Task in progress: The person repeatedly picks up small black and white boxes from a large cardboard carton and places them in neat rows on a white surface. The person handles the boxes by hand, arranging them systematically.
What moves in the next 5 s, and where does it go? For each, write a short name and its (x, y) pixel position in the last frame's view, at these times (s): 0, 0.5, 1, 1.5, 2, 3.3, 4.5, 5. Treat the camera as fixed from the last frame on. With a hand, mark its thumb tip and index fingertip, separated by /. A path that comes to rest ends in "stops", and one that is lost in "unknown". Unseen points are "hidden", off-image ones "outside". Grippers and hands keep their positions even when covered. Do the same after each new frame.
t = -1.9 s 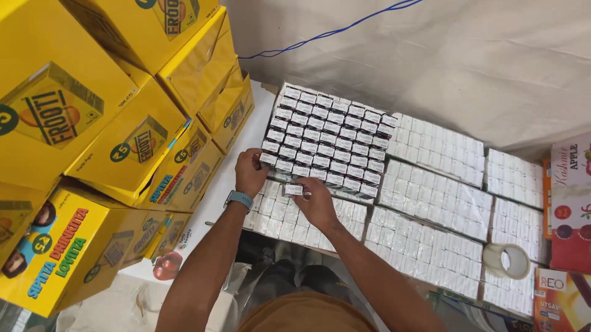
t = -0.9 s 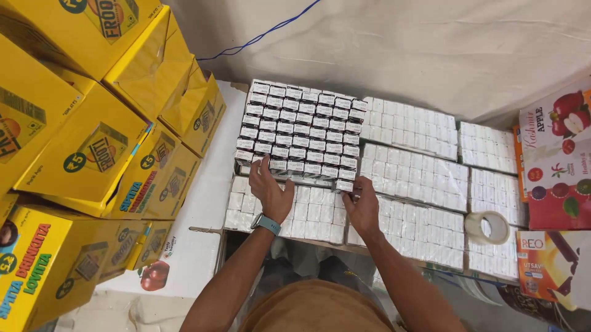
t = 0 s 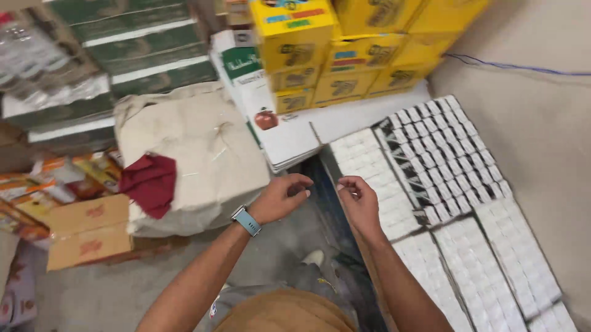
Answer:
left hand: (306, 192)/(312, 183) outside outside outside outside outside outside outside
right hand: (341, 189)/(340, 183) (81, 232)/(77, 223) outside outside outside outside outside outside

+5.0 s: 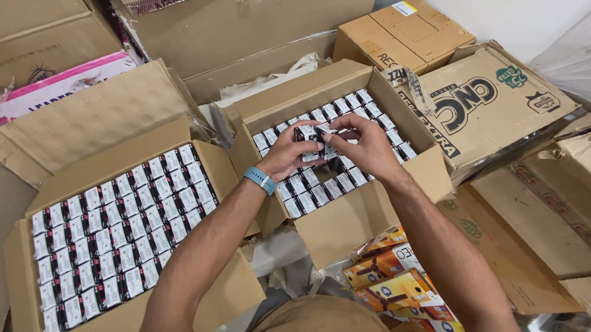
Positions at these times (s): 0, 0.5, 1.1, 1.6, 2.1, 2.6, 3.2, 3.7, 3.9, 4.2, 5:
small black and white box: (307, 140) (341, 169) outside outside hidden hidden hidden hidden outside outside outside
small black and white box: (327, 138) (368, 163) outside outside hidden hidden hidden hidden hidden hidden hidden
left hand: (322, 148)/(320, 124) (361, 172)/(355, 150) outside outside unknown
right hand: (327, 139)/(329, 127) (377, 164)/(373, 145) outside outside unknown

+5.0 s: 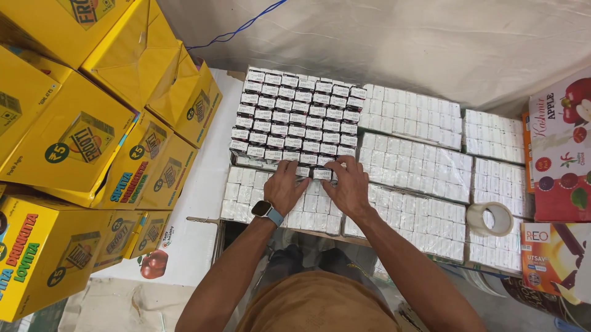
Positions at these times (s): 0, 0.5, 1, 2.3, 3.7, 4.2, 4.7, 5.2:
left hand: (307, 180)/(297, 163) (301, 183)/(302, 165) (296, 179)/(294, 163) outside unknown
right hand: (325, 183)/(327, 168) (333, 185)/(336, 157) (338, 187)/(340, 165) outside unknown

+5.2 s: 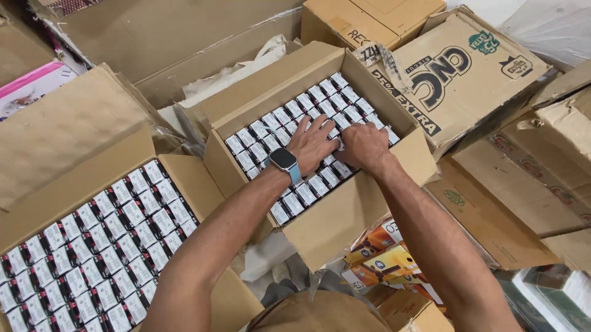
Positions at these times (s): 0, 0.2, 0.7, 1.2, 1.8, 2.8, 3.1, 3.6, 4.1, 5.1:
small black and white box: hidden hidden (358, 141) (389, 253) outside outside outside outside outside outside
small black and white box: hidden (342, 139) (369, 111) (433, 226) outside outside outside outside outside outside
left hand: (329, 149)/(333, 147) (321, 145)/(332, 142) (350, 138)/(347, 108) (386, 213)/(394, 201) outside outside outside outside outside outside
right hand: (339, 151)/(349, 149) (335, 145)/(346, 140) (381, 108)/(371, 98) (415, 222)/(426, 203) outside outside outside outside outside outside

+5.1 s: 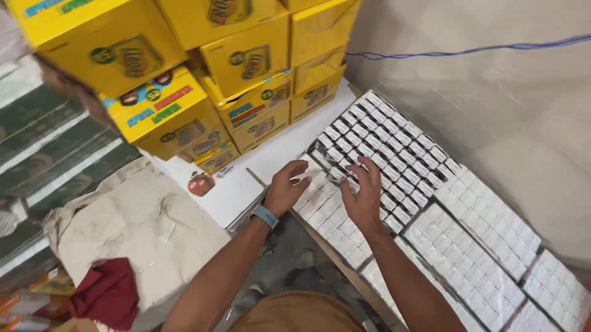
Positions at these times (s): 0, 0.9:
left hand: (309, 179)/(307, 162) outside
right hand: (344, 179)/(346, 169) outside

